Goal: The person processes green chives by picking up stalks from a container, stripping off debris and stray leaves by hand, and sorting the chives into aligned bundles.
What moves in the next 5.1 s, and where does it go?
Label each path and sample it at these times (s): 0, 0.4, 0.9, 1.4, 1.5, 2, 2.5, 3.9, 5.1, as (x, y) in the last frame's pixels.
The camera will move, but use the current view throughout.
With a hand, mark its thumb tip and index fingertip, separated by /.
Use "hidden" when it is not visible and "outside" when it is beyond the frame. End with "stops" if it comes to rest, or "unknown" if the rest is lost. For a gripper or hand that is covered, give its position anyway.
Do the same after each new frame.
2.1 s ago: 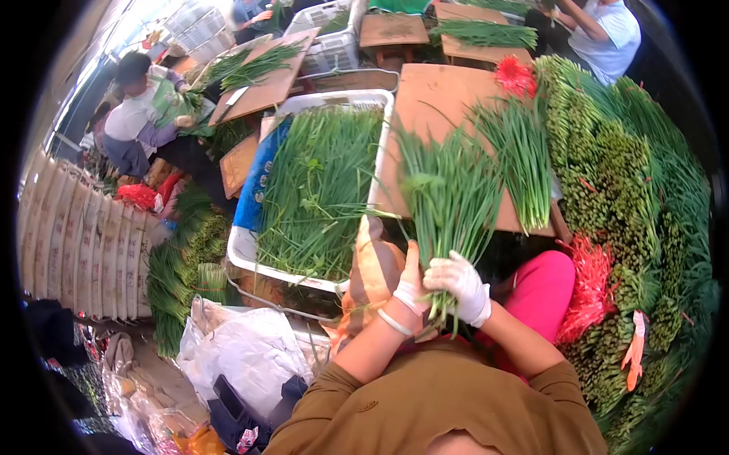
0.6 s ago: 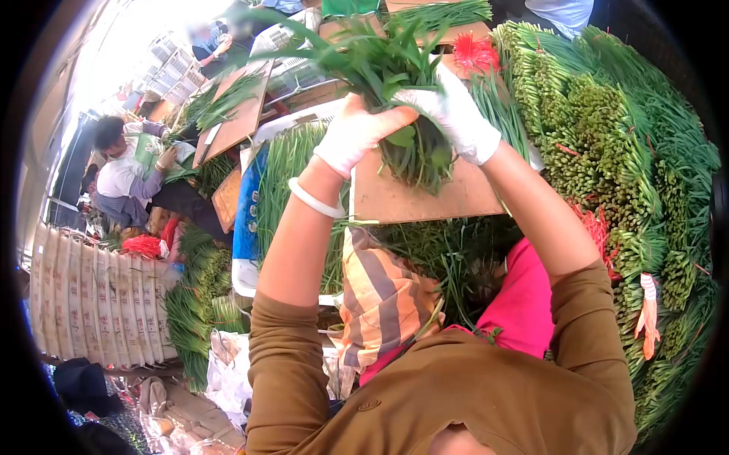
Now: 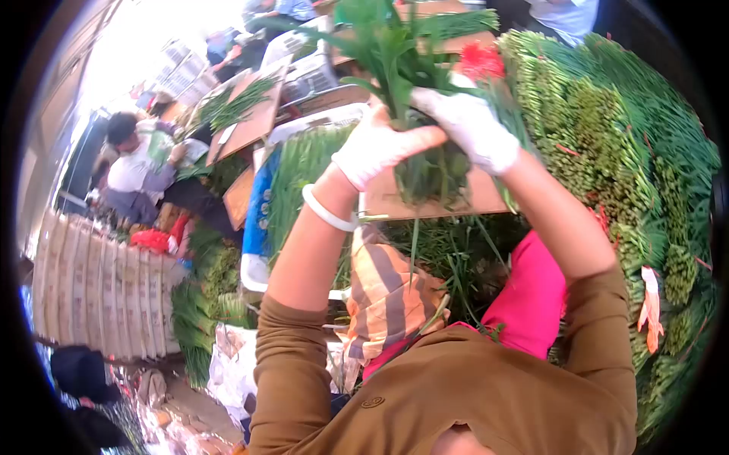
bunch of green chives: (412, 114) (392, 254) (359, 305) (365, 297) (364, 297) (361, 298) (353, 299) (356, 303) (347, 302)
left hand: (442, 135)/(435, 99) (391, 232)/(404, 211) (280, 287)/(288, 284) (288, 298)/(299, 287) (287, 300)/(298, 288) (282, 300)/(291, 290) (274, 298)/(281, 293) (283, 303)/(285, 293) (272, 306)/(281, 298)
right hand: (412, 97)/(399, 84) (357, 194)/(348, 186) (429, 289)/(424, 308) (496, 275)/(497, 287) (512, 260)/(510, 274) (422, 270)/(423, 275) (414, 300)/(414, 283) (486, 252)/(492, 248) (455, 256)/(454, 259)

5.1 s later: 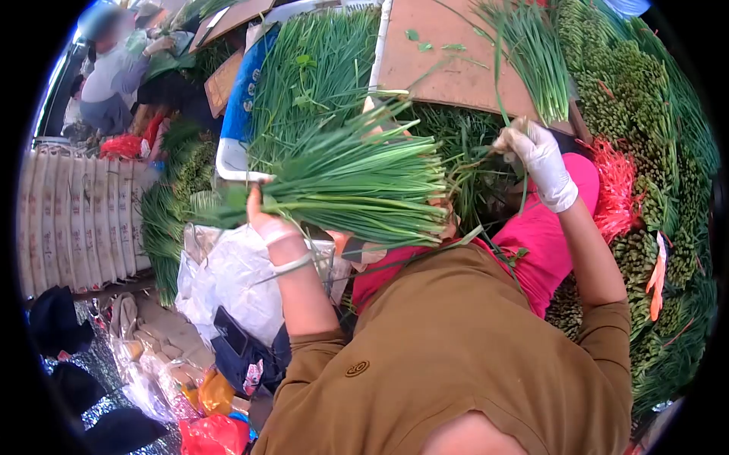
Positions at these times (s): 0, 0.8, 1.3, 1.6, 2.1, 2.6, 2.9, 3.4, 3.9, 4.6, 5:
bunch of green chives: (347, 188) (372, 193) (368, 193) (369, 192) (368, 192) (366, 192) (369, 188) (365, 188) (338, 208) stops
broad-leaved weed sprig: (237, 199) (260, 199) (272, 208) (273, 208) (269, 216) (268, 218) (270, 219) (259, 223) (238, 221) stops
left hand: (251, 190)/(264, 179) (275, 194)/(285, 182) (284, 198)/(294, 188) (285, 199)/(294, 188) (280, 206)/(295, 190) (277, 209)/(292, 194) (279, 208)/(294, 192) (269, 210)/(283, 193) (261, 210)/(269, 194) stops
right hand: (508, 139)/(504, 143) (443, 202)/(439, 193) (594, 147)/(583, 150) (557, 160)/(560, 126) (524, 167)/(518, 171) (505, 178)/(498, 185) (492, 216)/(481, 212) (486, 208)/(479, 199) (398, 221)/(374, 195) (390, 216)/(393, 202) (393, 168)/(386, 155)

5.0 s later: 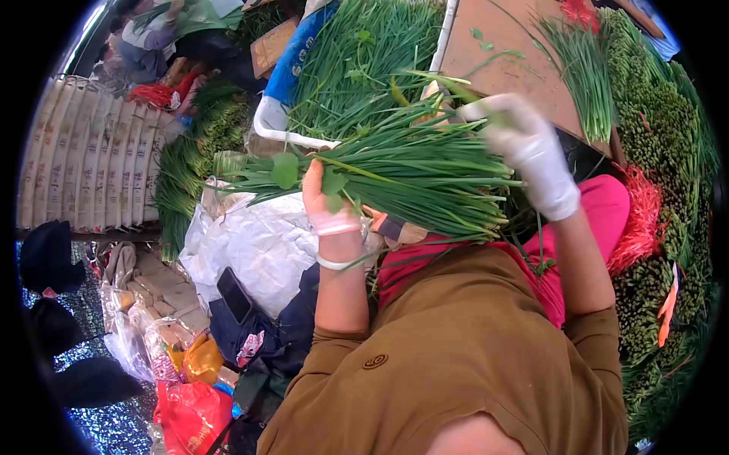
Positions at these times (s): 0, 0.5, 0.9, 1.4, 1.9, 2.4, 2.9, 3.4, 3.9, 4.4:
bunch of green chives: (393, 173) (383, 177) (371, 172) (371, 163) (369, 171) (371, 173) (404, 182) (403, 181) (396, 178) (392, 185)
broad-leaved weed sprig: (286, 171) (289, 167) (302, 172) (304, 164) (330, 146) (352, 116) (493, 98) (605, 156) hidden hidden
left hand: (310, 164)/(322, 152) (321, 160)/(334, 142) (338, 161)/(335, 138) (322, 152)/(339, 136) (331, 165)/(332, 138) (323, 163)/(333, 134) (322, 159)/(320, 157) (308, 161)/(310, 158) (306, 163)/(308, 157) (300, 164)/(314, 152)
right hand: (482, 133)/(475, 121) (391, 177)/(396, 164) (367, 170)/(375, 155) (383, 196)/(370, 149) (391, 137)/(383, 141) (387, 130)/(386, 131) (556, 118)/(536, 120) (617, 179)/(613, 167) (419, 91)/(429, 80) (428, 186)/(426, 161)

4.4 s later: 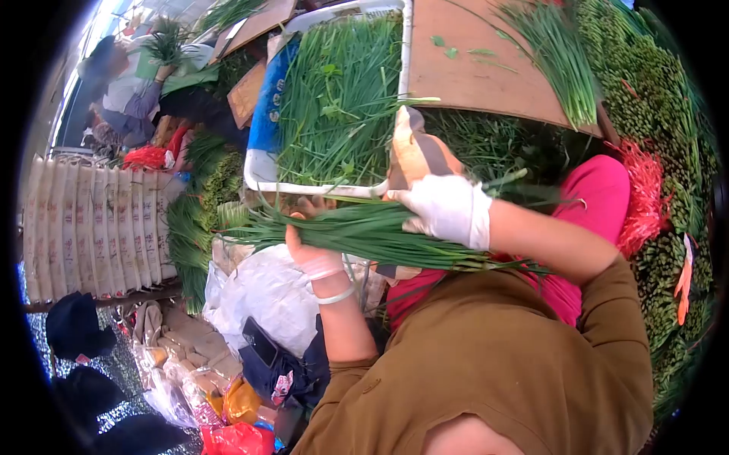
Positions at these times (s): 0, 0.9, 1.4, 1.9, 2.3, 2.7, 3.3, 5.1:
bunch of green chives: (376, 231) (397, 217) (392, 218) (392, 217) (396, 214) (394, 211) (396, 211) (400, 216)
left hand: (288, 225)/(299, 210) (300, 229)/(315, 228) (301, 230)/(315, 231) (301, 237)/(314, 234) (308, 242)/(319, 236) (310, 243)/(322, 237) (308, 247)/(321, 239) (313, 253)/(327, 240)
right hand: (409, 227)/(403, 201) (591, 131)/(583, 138) (516, 228)/(518, 222) (566, 207)/(569, 206) (497, 263)/(495, 250) (571, 210)/(574, 182) (540, 177)/(535, 171) (631, 31)/(633, 29)

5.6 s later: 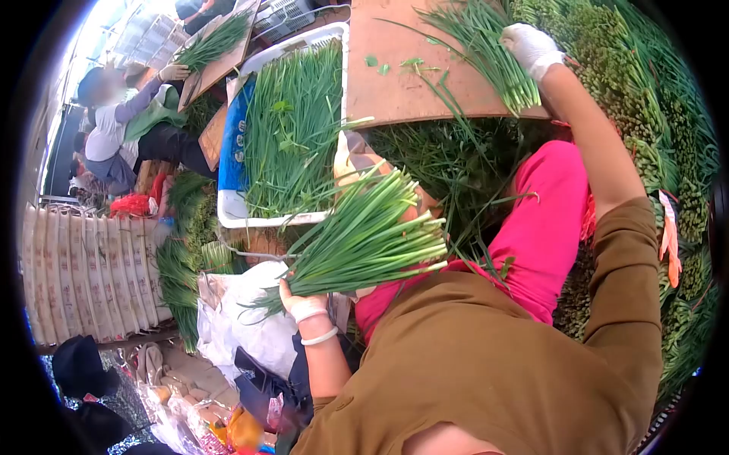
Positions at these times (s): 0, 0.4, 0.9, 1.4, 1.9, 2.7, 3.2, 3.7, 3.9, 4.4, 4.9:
right hand: (507, 41)/(506, 38) (472, 39)/(473, 42) (485, 11)/(482, 11) (479, 23)/(483, 25) (477, 49)/(478, 46) (505, 61)/(507, 58) (509, 62)/(500, 51) (540, 13)/(537, 11) (541, 5)/(536, 3) (533, 2)/outside (532, 74)/(527, 66)

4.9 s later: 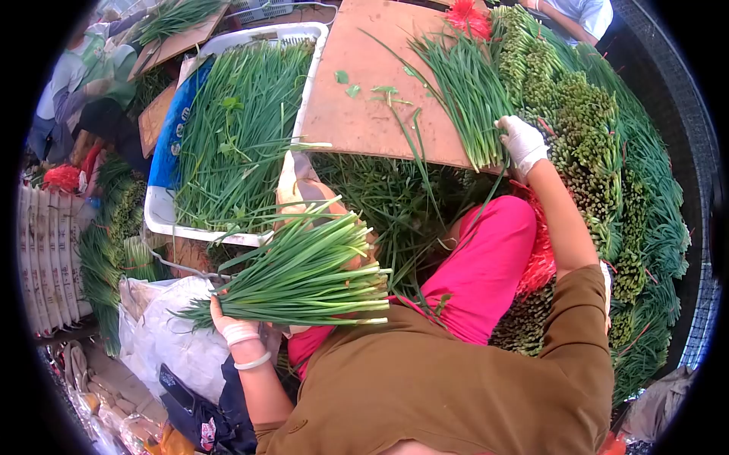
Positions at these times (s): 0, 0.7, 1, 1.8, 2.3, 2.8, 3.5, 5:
right hand: (506, 133)/(503, 124) (551, 94)/(545, 92) (573, 89)/(560, 79) (512, 112)/(510, 112) (500, 133)/(496, 131) (555, 73)/(555, 73) (336, 74)/(338, 71) (428, 163)/(425, 166)

